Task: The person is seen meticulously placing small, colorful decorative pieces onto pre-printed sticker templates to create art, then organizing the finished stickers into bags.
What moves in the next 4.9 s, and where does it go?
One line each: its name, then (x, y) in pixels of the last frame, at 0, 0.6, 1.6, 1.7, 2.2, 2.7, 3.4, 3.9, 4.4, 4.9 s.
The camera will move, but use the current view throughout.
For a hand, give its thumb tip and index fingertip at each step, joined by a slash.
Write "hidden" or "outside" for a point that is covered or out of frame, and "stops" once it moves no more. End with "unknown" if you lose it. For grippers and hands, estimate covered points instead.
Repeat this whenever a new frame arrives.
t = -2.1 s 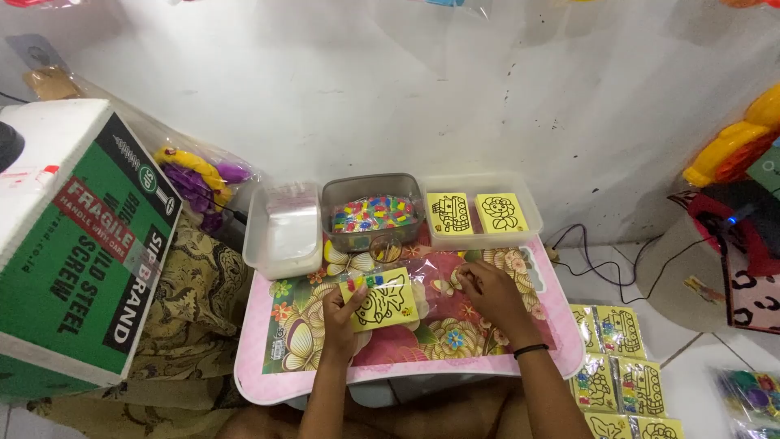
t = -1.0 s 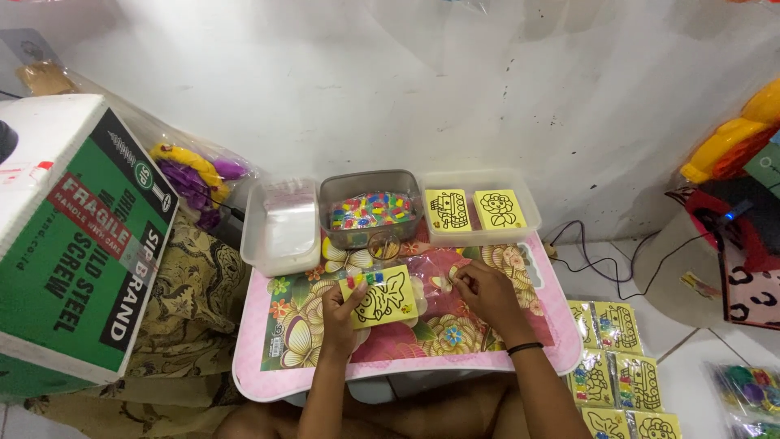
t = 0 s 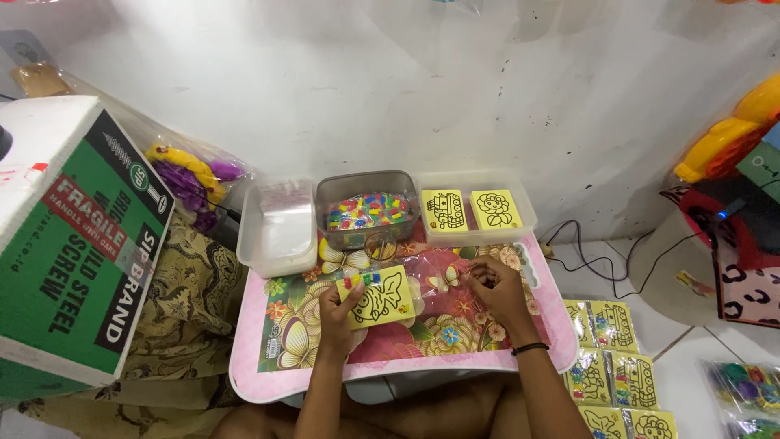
left hand: (358, 286)/(362, 292) (358, 286)/(362, 292) (357, 285)/(361, 291) (359, 284)/(362, 292) (359, 286)/(362, 292) (361, 284)/(363, 290) (368, 287)/(368, 296) (373, 289)/(374, 298) (388, 303)/(381, 296) (389, 303)/(380, 293)
right hand: (463, 279)/(465, 268) (477, 266)/(475, 261) (469, 270)/(471, 272) (468, 271)/(471, 273) (474, 270)/(474, 269) (474, 272)/(459, 263) (450, 287)/(449, 284) (413, 298)/(411, 290) (414, 297)/(415, 291) (422, 294)/(418, 288)

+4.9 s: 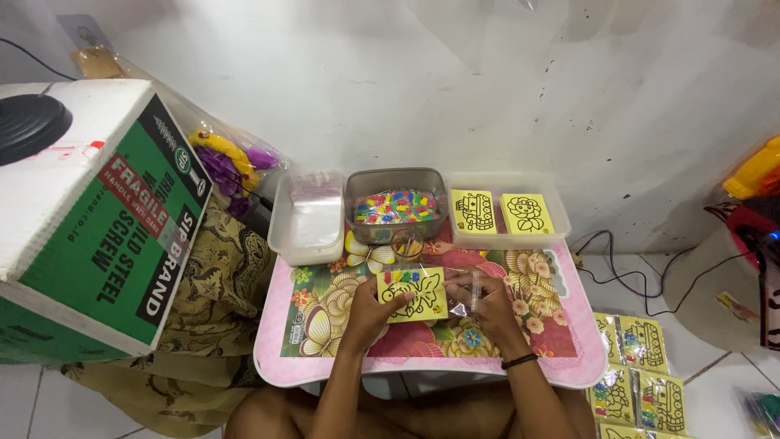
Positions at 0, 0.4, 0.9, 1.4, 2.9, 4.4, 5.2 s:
yellow fish card with colorful pieces in a clear bag: (412, 295) (411, 294) (410, 292) (425, 284) (432, 306) stops
left hand: (414, 298)/(405, 287) (414, 297)/(405, 287) (412, 293)/(404, 284) (409, 287)/(405, 302) (417, 299)/(404, 265) (441, 317)/(408, 252) (404, 288)/(380, 252)
right hand: (448, 292)/(444, 285) (446, 293)/(441, 291) (473, 273)/(451, 283) (457, 279)/(493, 241) (448, 295)/(465, 244) (445, 293)/(456, 245) (454, 290)/(466, 245)

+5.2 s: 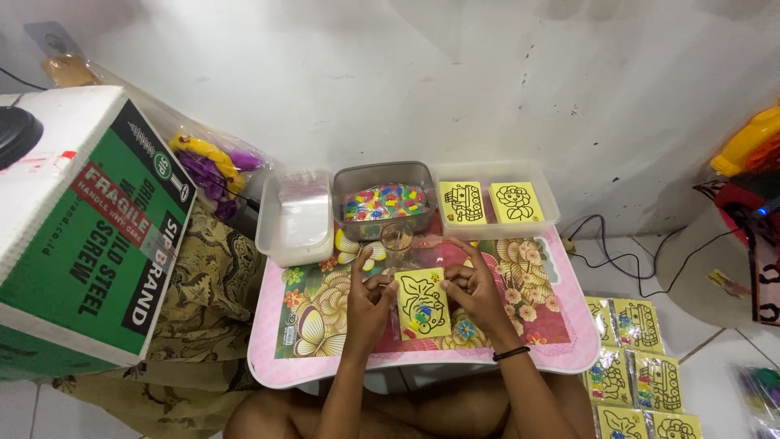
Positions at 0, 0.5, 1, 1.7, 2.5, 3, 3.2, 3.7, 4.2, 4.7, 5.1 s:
yellow fish card with colorful pieces in a clear bag: (422, 304) (417, 303) (416, 303) (414, 301) (409, 293) (415, 302) (420, 304) stops
left hand: (394, 284)/(368, 250) (398, 289)/(367, 250) (398, 288)/(367, 251) (394, 285)/(367, 251) (414, 293)/(368, 245) (414, 295)/(375, 247) (396, 283)/(375, 251) (396, 287)/(397, 273) (393, 281)/(397, 277) (391, 280)/(391, 274) (391, 282)/(391, 272)
right hand: (444, 283)/(454, 238) (440, 287)/(451, 242) (435, 288)/(447, 247) (436, 295)/(442, 246) (431, 305)/(428, 253) (440, 286)/(439, 246) (441, 287)/(440, 247) (440, 282)/(435, 267) (441, 283)/(438, 277) stops

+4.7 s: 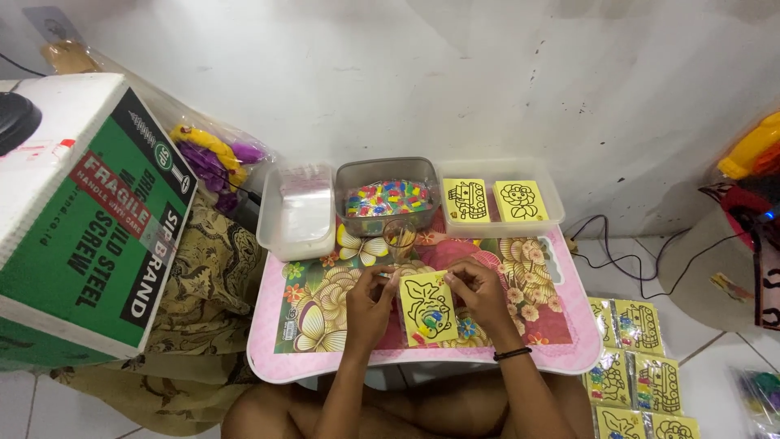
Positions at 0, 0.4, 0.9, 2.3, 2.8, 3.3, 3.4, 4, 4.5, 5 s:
left hand: (395, 277)/(395, 271) (396, 279)/(396, 269) (404, 284)/(407, 280) (396, 277)/(402, 294) (403, 287)/(399, 269) (406, 284)/(409, 285) (406, 284)/(409, 287) (400, 279)/(404, 289) stops

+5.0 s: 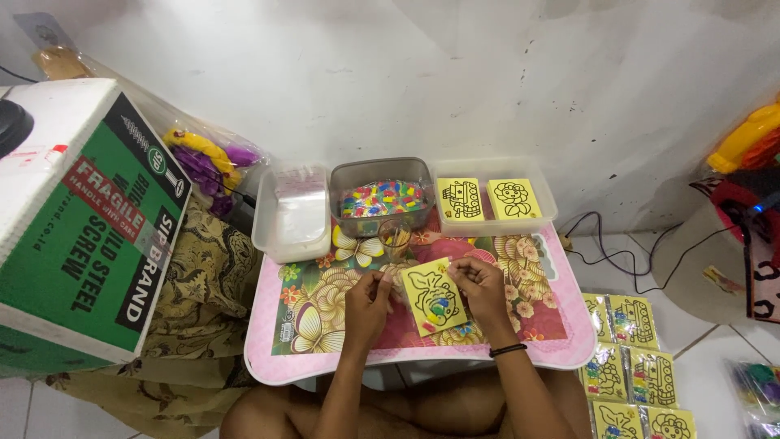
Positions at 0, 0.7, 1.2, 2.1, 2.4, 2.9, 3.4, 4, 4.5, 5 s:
yellow fish card with colorful pieces in a clear bag: (434, 296) (435, 293) (435, 291) (434, 291) (446, 288) (613, 294) outside outside (719, 420) (715, 415)
left hand: (386, 276)/(397, 286) (401, 289)/(406, 292) (407, 292)/(406, 297) (404, 293)/(405, 298) (404, 293)/(405, 300) (412, 286)/(415, 291) (399, 284)/(395, 285) (398, 292)/(392, 295) (396, 289)/(391, 291) (391, 288)/(384, 291)
right hand: (449, 269)/(448, 270) (453, 265)/(453, 268) (454, 265)/(453, 267) (454, 264)/(454, 266) (463, 260)/(464, 262) (594, 273)/(594, 271) (752, 329)/(744, 325) (716, 388)/(715, 383) (648, 399)/(648, 400) (650, 403)/(657, 392)

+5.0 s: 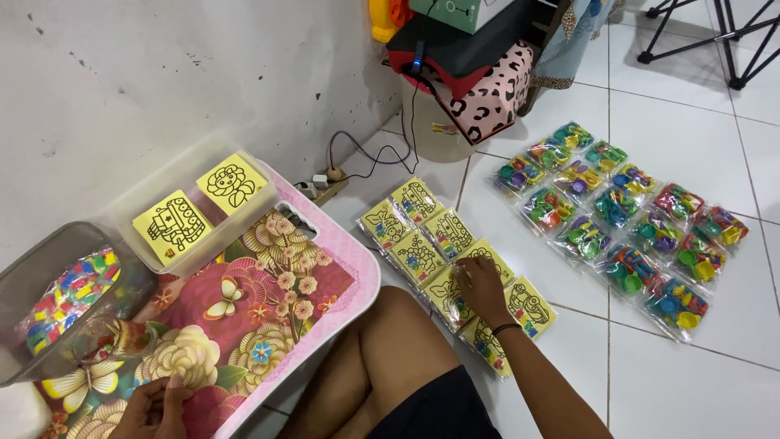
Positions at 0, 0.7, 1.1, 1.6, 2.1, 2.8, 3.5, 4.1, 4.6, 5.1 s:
right hand: (458, 276)/(458, 263) (440, 305)/(438, 271) (440, 308)/(437, 269) (433, 316)/(437, 265) (433, 311)/(440, 267) (464, 272)/(469, 248) (474, 278)/(470, 246) (456, 287)/(469, 250) (455, 287)/(471, 250) (458, 281)/(474, 247)

